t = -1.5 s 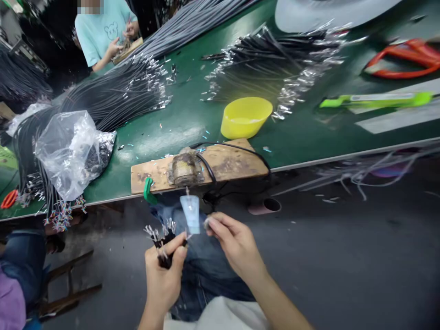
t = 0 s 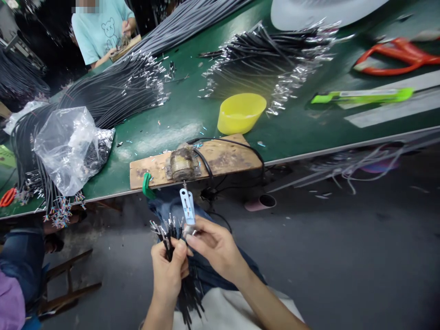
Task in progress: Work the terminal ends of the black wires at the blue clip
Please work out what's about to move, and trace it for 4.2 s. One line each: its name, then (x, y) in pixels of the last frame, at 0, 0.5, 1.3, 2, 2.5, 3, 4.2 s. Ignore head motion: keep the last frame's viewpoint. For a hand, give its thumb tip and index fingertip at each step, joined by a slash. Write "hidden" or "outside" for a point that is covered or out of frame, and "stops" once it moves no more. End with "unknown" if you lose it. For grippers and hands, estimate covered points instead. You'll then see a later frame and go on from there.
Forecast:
bundle of black wires: (173, 254) (172, 252) (167, 253) (163, 251) (163, 257) (161, 242) (170, 256)
right hand: (187, 233)/(182, 235) (191, 234)/(188, 241) (191, 232)/(190, 244) (190, 232)/(189, 234) (192, 202)/(192, 212) (189, 188)/(177, 207) (187, 231)/(186, 239)

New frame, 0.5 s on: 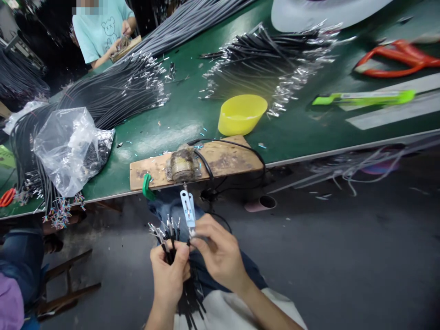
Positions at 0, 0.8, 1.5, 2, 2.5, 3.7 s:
bundle of black wires: (173, 254) (167, 255) (163, 253) (164, 259) (162, 244) (171, 257)
right hand: (192, 236)/(189, 243) (192, 234)/(190, 246) (191, 234)/(189, 235) (193, 203)/(193, 213) (191, 190)/(178, 208) (188, 233)/(187, 241)

